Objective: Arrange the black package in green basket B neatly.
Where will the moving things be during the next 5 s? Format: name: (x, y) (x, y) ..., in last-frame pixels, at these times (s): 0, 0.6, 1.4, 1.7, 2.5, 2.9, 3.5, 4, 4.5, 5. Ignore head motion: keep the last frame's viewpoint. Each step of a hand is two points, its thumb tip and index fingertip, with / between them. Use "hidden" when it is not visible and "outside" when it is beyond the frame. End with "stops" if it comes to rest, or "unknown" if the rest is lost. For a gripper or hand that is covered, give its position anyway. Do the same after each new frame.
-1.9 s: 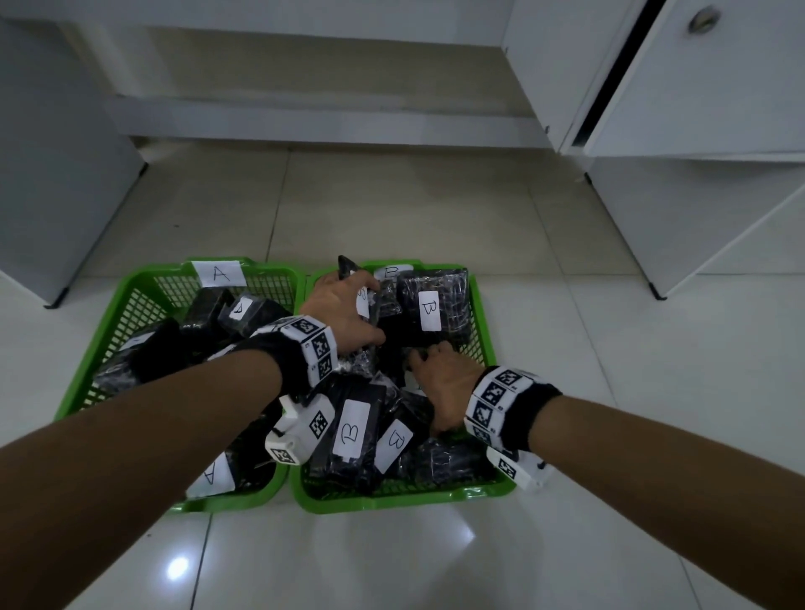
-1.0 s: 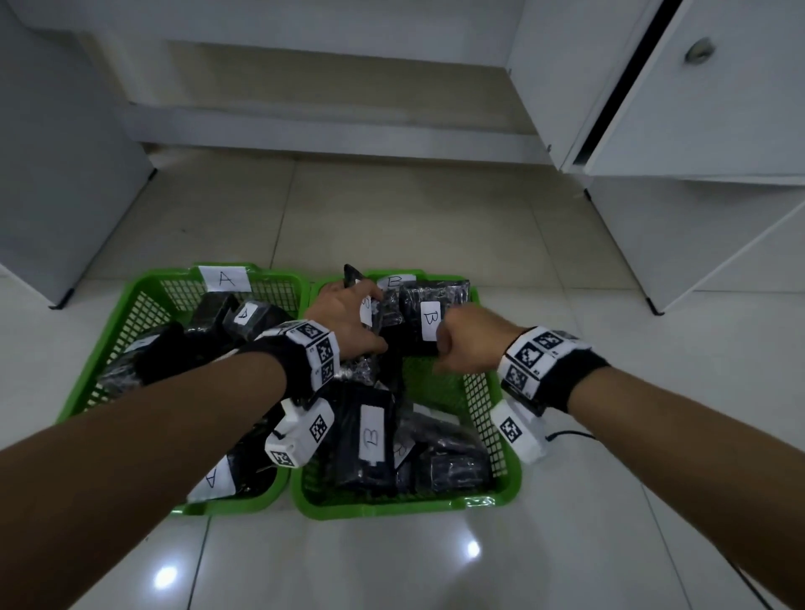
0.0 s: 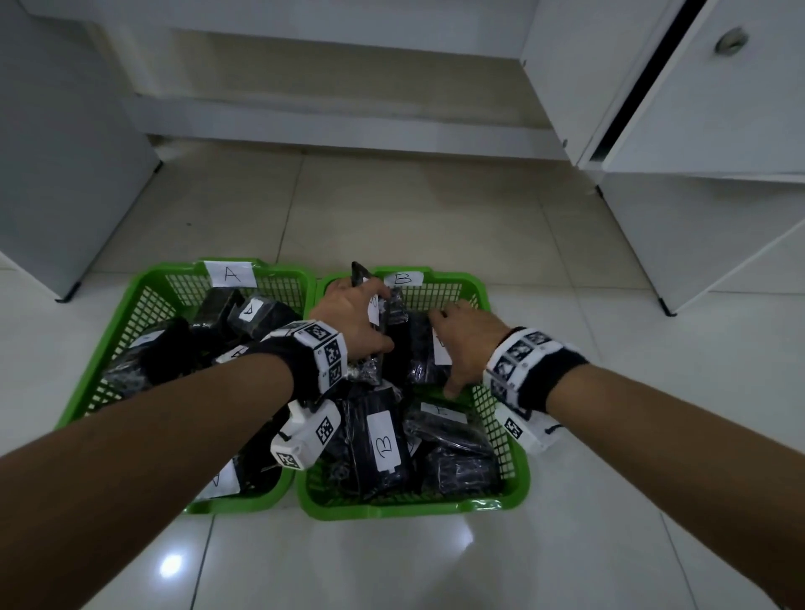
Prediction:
wide black package labelled B: (429, 350) (415, 342) (444, 371) stops
black plastic-wrapped package labelled B: (447, 425) (447, 425) (447, 425) (442, 427) (428, 328) (425, 336) (421, 350) (416, 341) (426, 338) (437, 335)
glossy black package labelled B: (396, 309) (396, 309) (396, 309) (396, 309) (396, 309) (396, 309) (396, 309) (396, 309) (391, 308) (396, 286)
thin black package labelled B: (371, 299) (372, 302) (361, 297) (361, 298) (362, 300) (363, 302) (364, 304) (367, 306) (339, 298) (339, 297)
left hand: (392, 343)/(386, 296) (391, 346)/(387, 300) (388, 328)/(381, 290) (387, 332)/(382, 291) (387, 331)/(382, 290) (385, 331)/(383, 290) (382, 329)/(380, 289) (382, 334)/(380, 296) (365, 325)/(359, 291) (372, 325)/(357, 286)
right hand: (449, 394)/(440, 324) (448, 365)/(439, 322) (440, 454)/(432, 383) (437, 435)/(437, 397) (450, 350)/(449, 354) (423, 384)/(440, 298) (421, 380)/(432, 344) (429, 364)/(423, 321) (402, 330)/(387, 292) (407, 300)/(421, 270)

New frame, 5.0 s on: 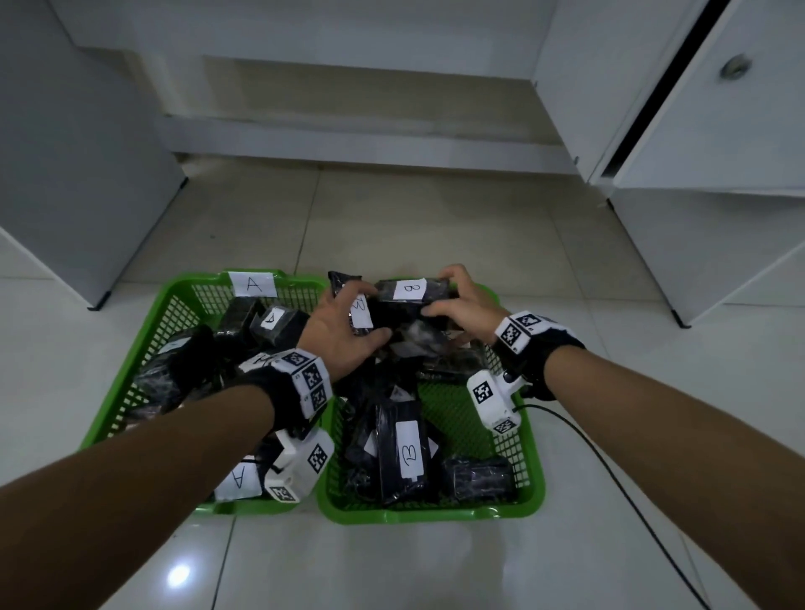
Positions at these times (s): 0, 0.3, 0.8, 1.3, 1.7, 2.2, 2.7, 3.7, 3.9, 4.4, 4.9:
wide black package labelled B: (447, 369) (447, 369) (447, 369) (447, 369) (447, 369) (447, 369) (463, 384) (452, 403) (449, 401) (459, 395) (459, 395)
glossy black package labelled B: (413, 297) (442, 287) (490, 319) (528, 310) (497, 317) (455, 331) (450, 337) stops
slim shiny black package labelled B: (421, 338) (421, 338) (421, 338) (505, 404) (436, 335) (411, 342) (410, 346) (391, 353) stops
thin black package labelled B: (357, 307) (381, 308) (376, 330) (370, 353) stops
left hand: (389, 335)/(375, 296) (398, 333)/(389, 273) (442, 362)/(435, 358) (466, 404)/(455, 377) (411, 321)/(407, 326) (396, 326)/(379, 323) (398, 333)/(378, 327) (390, 318)/(363, 322) stops
right hand: (423, 310)/(436, 281) (463, 315)/(464, 267) (510, 312)/(511, 283) (532, 320)/(537, 296) (506, 329)/(525, 328) (462, 412)/(449, 356) (460, 402)/(455, 352) (482, 419)/(461, 386) (478, 424)/(467, 392) (475, 434)/(422, 348) (472, 433)/(451, 374)

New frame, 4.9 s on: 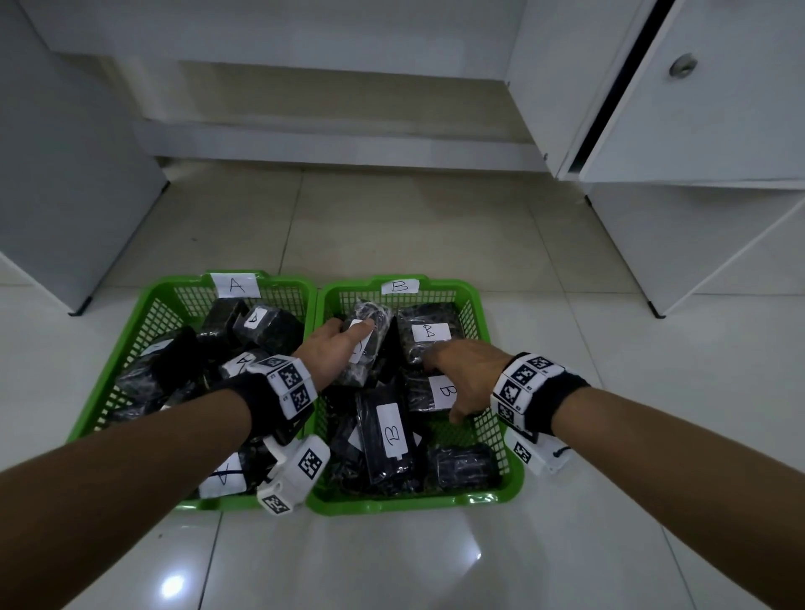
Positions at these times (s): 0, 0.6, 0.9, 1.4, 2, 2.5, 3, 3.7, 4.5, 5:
slim shiny black package labelled B: (364, 342) (368, 344) (367, 344) (380, 327) (432, 298) (431, 301) (434, 307) (421, 299) (344, 307) (379, 306)
thin black package labelled B: (352, 348) (352, 348) (352, 348) (352, 348) (352, 348) (352, 348) (325, 309) (283, 246) (235, 252) (328, 261)
thick black package labelled B: (377, 323) (377, 323) (377, 323) (377, 323) (377, 323) (372, 311) (376, 304) (318, 289) (287, 289) (347, 306)
left hand: (370, 316)/(345, 321) (372, 322)/(345, 322) (374, 320)/(348, 322) (377, 329)/(370, 326) (352, 301)/(348, 302) (366, 311)/(346, 305) (380, 342)/(353, 326) (318, 277)/(308, 282) (278, 276)/(274, 282) (350, 296)/(339, 291)
right hand: (454, 424)/(434, 368) (451, 410)/(417, 331) (453, 413)/(416, 333) (426, 380)/(415, 307) (434, 343)/(448, 315) (448, 338)/(448, 298) (423, 328)/(440, 334) (437, 322)/(424, 294) (370, 333)/(370, 308) (433, 354)/(421, 304)

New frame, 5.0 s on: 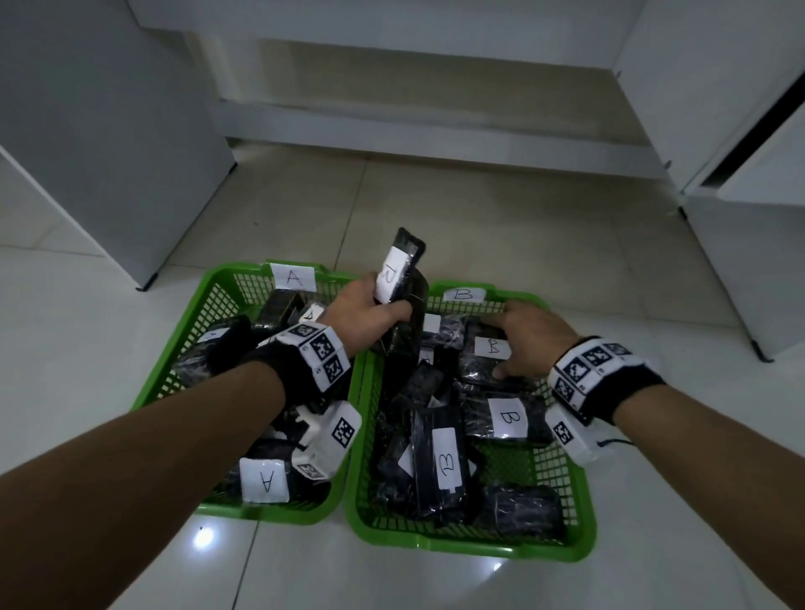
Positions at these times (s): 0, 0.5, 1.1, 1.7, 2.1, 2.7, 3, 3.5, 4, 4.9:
thin black package labelled B: (396, 267) (431, 279) (453, 270) (439, 328) (435, 350) (418, 293) (432, 298) (465, 304) (434, 339) (429, 355)
thick black package labelled B: (407, 314) (445, 320) (493, 316) (536, 327) (521, 330) (505, 330) hidden hidden hidden (520, 335)
small black package labelled B: (421, 386) (421, 386) (421, 386) (421, 386) (421, 386) (421, 386) (421, 386) (391, 373) (354, 357) (400, 340)
left hand: (415, 307)/(401, 298) (446, 317)/(437, 321) (492, 292)/(475, 305) (433, 350)/(429, 312) (420, 365)/(430, 328) (445, 318)/(425, 319) (451, 315)/(443, 321) (438, 375)/(419, 365) (386, 341)/(379, 347) (415, 326)/(404, 313)
right hand: (494, 376)/(484, 318) (487, 377)/(466, 327) (485, 350)/(487, 311) (542, 287)/(549, 323) (495, 320)/(515, 317) (473, 324)/(485, 293) (444, 335)/(453, 313) (467, 338)/(470, 327) (451, 367)/(457, 350) (431, 372)/(434, 329)

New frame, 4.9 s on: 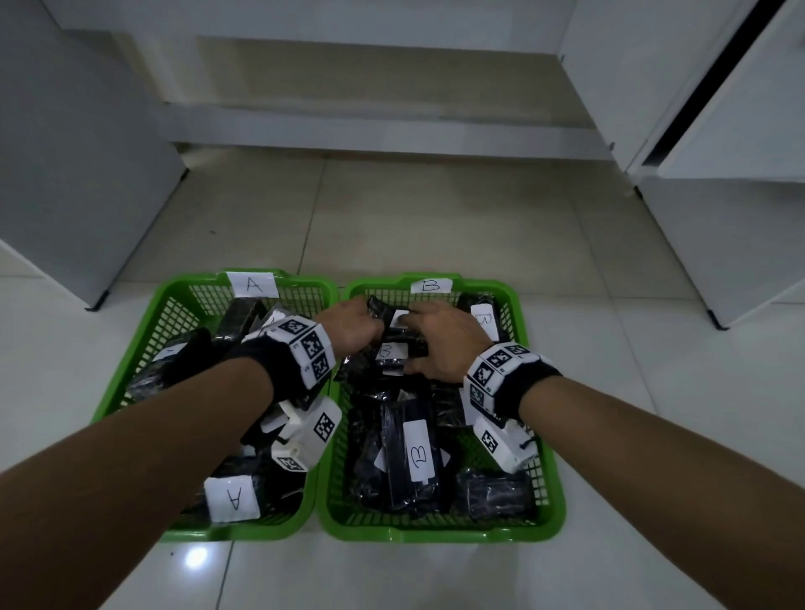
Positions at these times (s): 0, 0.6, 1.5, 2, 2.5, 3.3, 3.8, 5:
long black package labelled B: (413, 452) (413, 452) (413, 452) (413, 452) (413, 452) (411, 453) (485, 422) (473, 401)
small black package labelled B: (367, 340) (386, 311) (434, 354) (458, 349) (430, 319) (390, 326) (399, 328) (406, 373)
left hand: (380, 324)/(369, 312) (394, 317)/(385, 308) (387, 366)/(399, 318) (433, 336)/(440, 293) (400, 321)/(408, 306) (389, 358)/(381, 323) (386, 343)/(382, 339) (378, 407)/(392, 362)
right hand: (401, 369)/(402, 325) (403, 355)/(403, 328) (455, 376)/(445, 353) (464, 341)/(435, 355) (446, 329)/(446, 324) (393, 444)/(416, 404) (482, 382)/(484, 386) (490, 368)/(486, 377)

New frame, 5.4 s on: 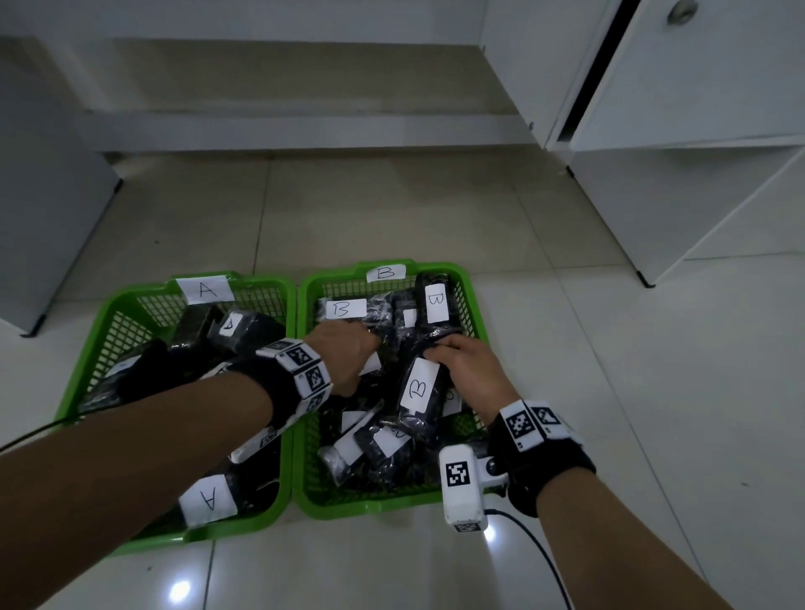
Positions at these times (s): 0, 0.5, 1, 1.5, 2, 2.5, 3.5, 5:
wide black package labelled B: (453, 402) (453, 402) (453, 402) (440, 401) (430, 399) (422, 398) (408, 396) (396, 376)
long black package labelled B: (421, 385) (430, 372) (402, 332) (366, 342) (373, 343) (372, 345) (377, 351) (370, 347)
small black package labelled B: (372, 362) (348, 339) (348, 339) hidden hidden hidden hidden hidden
left hand: (354, 382)/(362, 355) (362, 367)/(368, 365) (324, 304)/(340, 305) (346, 378)/(351, 325) (357, 384)/(359, 324) (353, 384)/(375, 325) (353, 390)/(376, 337) (341, 373)/(364, 329)
right hand: (425, 353)/(422, 358) (444, 347)/(441, 359) (430, 322)/(433, 328) (392, 359)/(396, 336) (395, 361)/(399, 344) (452, 405)/(426, 365) (441, 406)/(438, 380) (438, 395)/(434, 362)

